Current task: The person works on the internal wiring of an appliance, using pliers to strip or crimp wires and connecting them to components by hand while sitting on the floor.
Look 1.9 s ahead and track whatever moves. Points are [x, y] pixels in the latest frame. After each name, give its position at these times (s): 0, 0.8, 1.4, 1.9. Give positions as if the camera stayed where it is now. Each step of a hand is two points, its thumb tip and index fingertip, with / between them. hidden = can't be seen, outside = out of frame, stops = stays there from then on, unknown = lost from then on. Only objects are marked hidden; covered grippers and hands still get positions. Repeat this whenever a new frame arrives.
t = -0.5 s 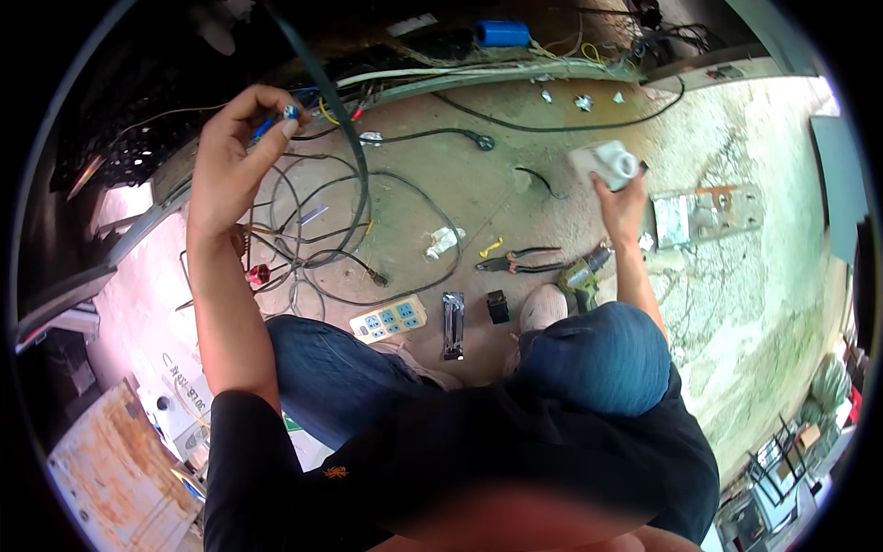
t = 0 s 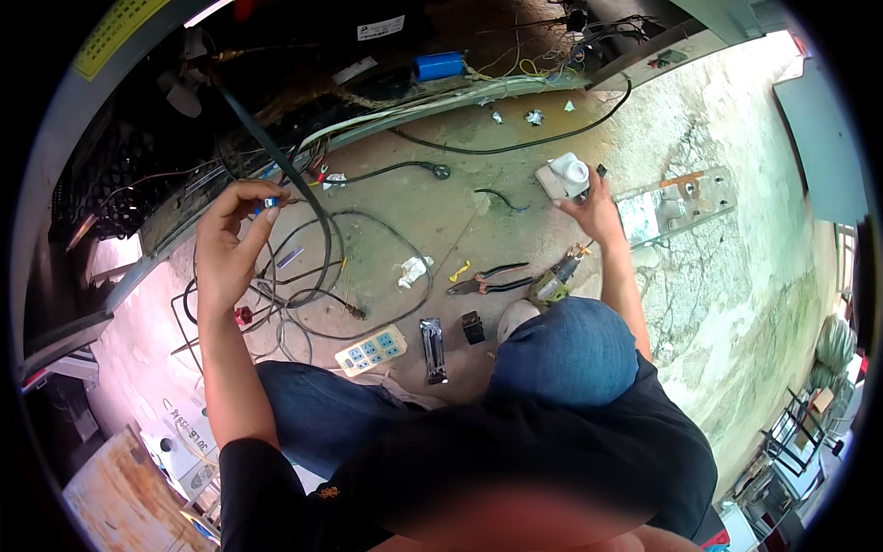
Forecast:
white plastic container: [566, 175] [547, 188] stops
dark cable with blue wire connectors: [268, 204] [311, 195] [314, 196] [292, 190]
left hand: [275, 211]/[278, 195] [324, 229]/[321, 210] [325, 229]/[326, 208] [288, 200]/[289, 186]
right hand: [565, 194]/[588, 165] [371, 88]/[364, 76] [386, 81]/[377, 70] [387, 73]/[383, 60]

